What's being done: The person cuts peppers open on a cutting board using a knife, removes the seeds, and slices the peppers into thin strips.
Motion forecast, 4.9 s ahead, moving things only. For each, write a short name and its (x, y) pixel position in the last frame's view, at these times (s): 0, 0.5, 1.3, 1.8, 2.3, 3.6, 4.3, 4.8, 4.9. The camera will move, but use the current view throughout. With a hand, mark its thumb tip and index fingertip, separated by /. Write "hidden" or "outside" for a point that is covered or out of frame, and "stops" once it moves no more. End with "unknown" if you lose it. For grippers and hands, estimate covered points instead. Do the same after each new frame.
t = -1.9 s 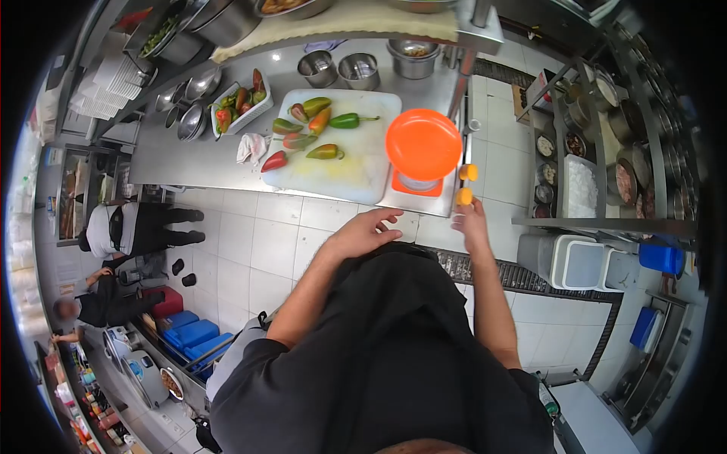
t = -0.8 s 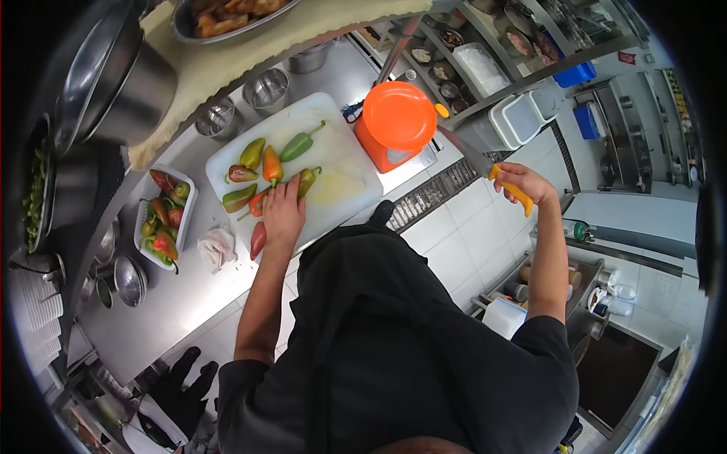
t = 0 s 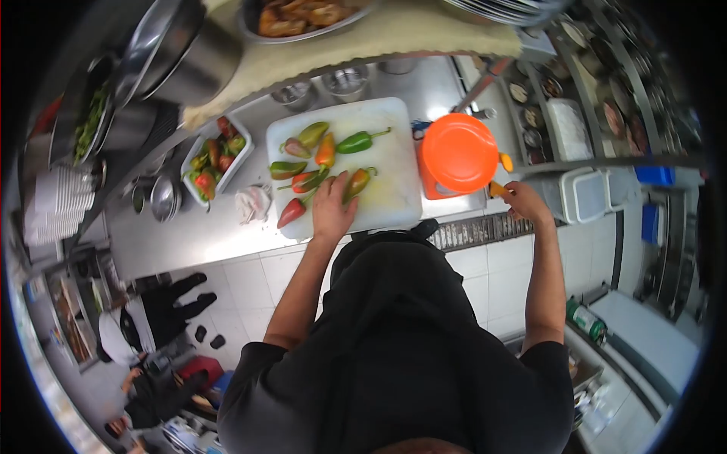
yellow-handled chef's knife: (495, 188) (508, 155) (546, 206) (441, 256) (400, 203) (407, 216) (403, 196) (401, 186) (401, 188)
green pepper: (354, 142) (356, 141) hidden hidden (385, 183) (397, 184) (397, 186) (385, 194) (386, 196)
olive-green and orange pepper: (357, 183) hidden hidden (331, 182) stops
orange-yellow pepper: (326, 150) (326, 150) (305, 154) (309, 151) stops
left hand: (354, 199)/(344, 173) (379, 173)/(372, 145) (344, 137)/(339, 124) (357, 142)/(353, 125) (389, 183)/(379, 164) (391, 191)/(388, 172) (390, 192)/(387, 172) (372, 201)/(374, 182) (375, 201)/(377, 184)
right hand: (503, 194)/(504, 194) (483, 143)/(484, 146) (559, 234)/(558, 215) (444, 294)/(447, 292) (403, 235)/(414, 233) (410, 257)/(422, 256) (404, 236)/(417, 233) (408, 229)/(418, 225) (412, 227)/(422, 224)

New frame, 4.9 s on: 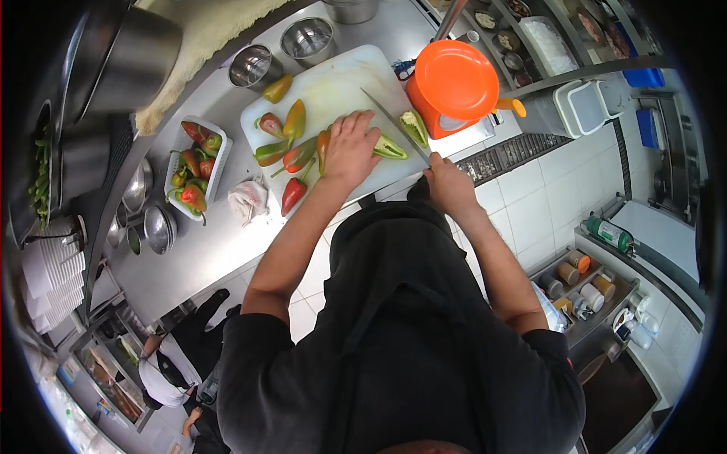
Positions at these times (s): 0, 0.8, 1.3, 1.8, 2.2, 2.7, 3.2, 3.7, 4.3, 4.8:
yellow-handled chef's knife: (402, 134) (431, 180) (426, 176) (421, 195) (419, 191) (415, 178) (404, 170) (398, 168) (396, 165) (403, 163)
green pepper: (389, 148) (378, 134) (381, 136) (381, 135) (376, 132) (376, 120) (369, 108) (362, 106) (358, 104) (359, 102)
left hand: (379, 154)/(375, 135) (373, 156)/(366, 143) (374, 158)/(371, 150) (375, 157)/(367, 148) (370, 155)/(363, 143) (371, 143)/(363, 127) (367, 131)/(359, 119) (358, 127)/(351, 121) (355, 123)/(359, 128) (347, 122)/(354, 126)
right hand: (427, 172)/(436, 166) (455, 204)/(462, 213) (452, 204)/(460, 211) (443, 216)/(451, 224) (441, 214)/(451, 219) (437, 202)/(448, 208) (421, 197)/(431, 202) (414, 193)/(422, 197) (411, 187)/(415, 196) (419, 182)/(425, 196)

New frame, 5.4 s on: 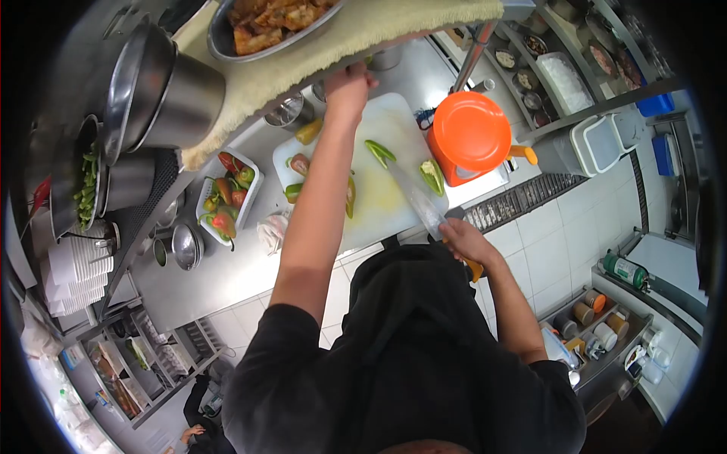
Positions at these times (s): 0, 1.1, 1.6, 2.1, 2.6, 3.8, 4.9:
yellow-handled chef's knife: (425, 209) (418, 206) (427, 214) (464, 252) (461, 254) (440, 247) (432, 237)
green pepper half: (432, 176) (432, 176) (432, 176) (436, 181) (434, 189) (423, 177) (417, 175)
left hand: (358, 58)/(366, 63) (367, 161)/(372, 160) (395, 244)/(397, 240) (414, 179)/(440, 168) (417, 197)/(431, 182) (409, 191)/(413, 181) (421, 197)/(408, 181)
right hand: (441, 226)/(444, 239) (435, 226)/(441, 240) (446, 234)/(452, 251) (481, 275)/(484, 292) (476, 279)/(478, 296) (451, 271)/(456, 280) (438, 256)/(440, 270)

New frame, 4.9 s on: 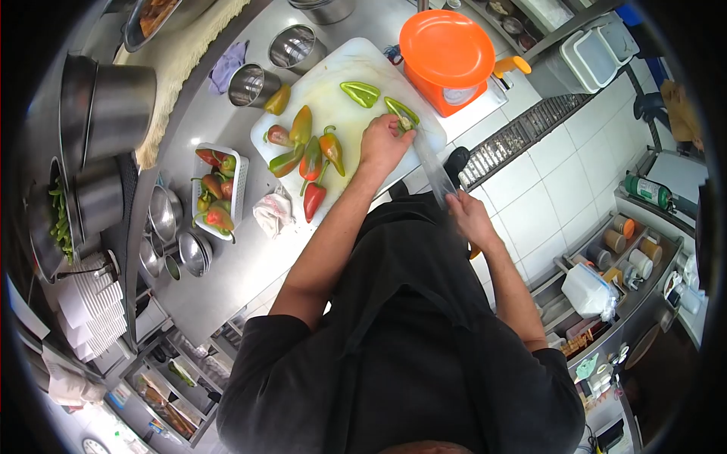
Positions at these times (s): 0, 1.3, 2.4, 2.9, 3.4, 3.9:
yellow-handled chef's knife: (436, 176) (433, 161) (448, 140) (438, 123) (415, 108) (413, 97)
green pepper half: (402, 112) (398, 112) (399, 116) (381, 131) (350, 112) (321, 97)
left hand: (412, 135)/(395, 121) (381, 120)/(360, 96) (386, 104)/(396, 95) (372, 148)/(376, 138) (358, 100)/(336, 95) (371, 98)/(357, 72)
right hand: (447, 195)/(454, 210) (453, 190)/(462, 205) (465, 168)/(474, 181) (457, 158)/(468, 168) (437, 138)/(448, 141) (436, 136)/(446, 130)

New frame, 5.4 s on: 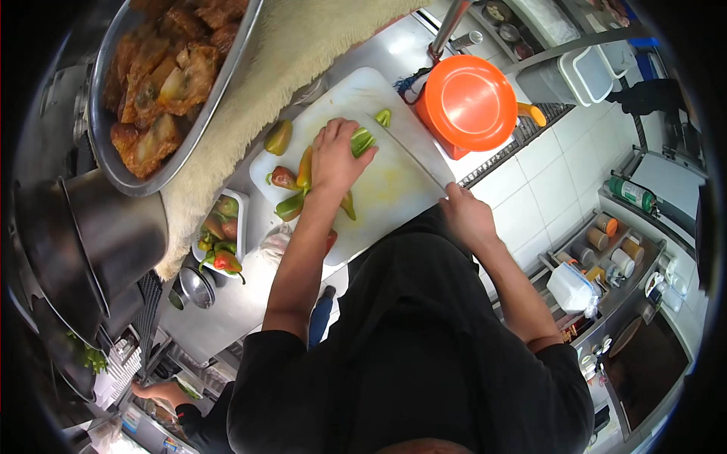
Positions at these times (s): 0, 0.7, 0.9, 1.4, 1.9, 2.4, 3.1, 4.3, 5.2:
yellow-handled chef's knife: (418, 162) (425, 171) (426, 171) (425, 169) (424, 166) (432, 170) (434, 175) (410, 189) (411, 168)
green pepper: (361, 141) hidden hidden hidden hidden hidden (351, 179) stops
green pepper half: hidden (333, 154) (333, 154) (333, 154) (333, 154) (333, 154) (333, 154) (343, 130) (367, 134)
left hand: (362, 145)/(357, 125) (384, 134)/(384, 114) (388, 132)/(382, 117) (389, 129)/(382, 118) (388, 128)/(382, 118) (394, 128)/(385, 106) (263, 119)/(249, 114) (333, 137)/(336, 119) (361, 137)/(361, 124)
right hand: (444, 200)/(453, 195) (444, 217)/(456, 213) (445, 214)/(457, 211) (445, 213)/(456, 209) (441, 207)/(452, 203) (453, 221)/(464, 221) (455, 220)/(467, 220) (442, 222)/(451, 217) (439, 211)/(450, 206)

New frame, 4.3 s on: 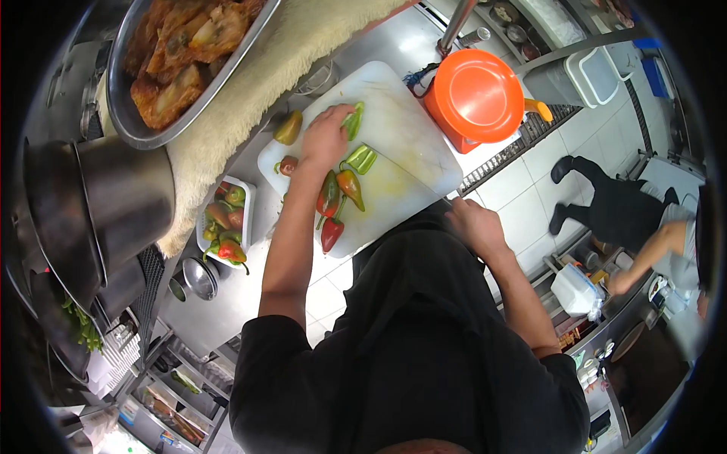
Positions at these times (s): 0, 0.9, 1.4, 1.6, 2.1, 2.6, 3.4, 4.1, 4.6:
yellow-handled chef's knife: (418, 180) (420, 159) (415, 154) (431, 163) (446, 155) (432, 160) (432, 166) (438, 165) (432, 167)
green pepper half: (353, 119) (378, 123) (374, 123) (359, 126) hidden hidden hidden hidden hidden
left hand: (343, 128)/(347, 110) (371, 128)/(371, 115) (366, 128)/(365, 116) (351, 125)/(352, 112) (384, 128)/(395, 111) (397, 136)/(390, 123) (395, 133)/(389, 125) (398, 129)/(387, 105) (394, 124)/(387, 112)
right hand: (450, 215)/(459, 210) (447, 202)/(458, 198) (442, 198)/(454, 193) (455, 204)/(467, 202) (461, 203)/(474, 204) (454, 210)/(466, 208) (455, 210)/(464, 204) (452, 206)/(463, 206) (443, 202)/(452, 209)

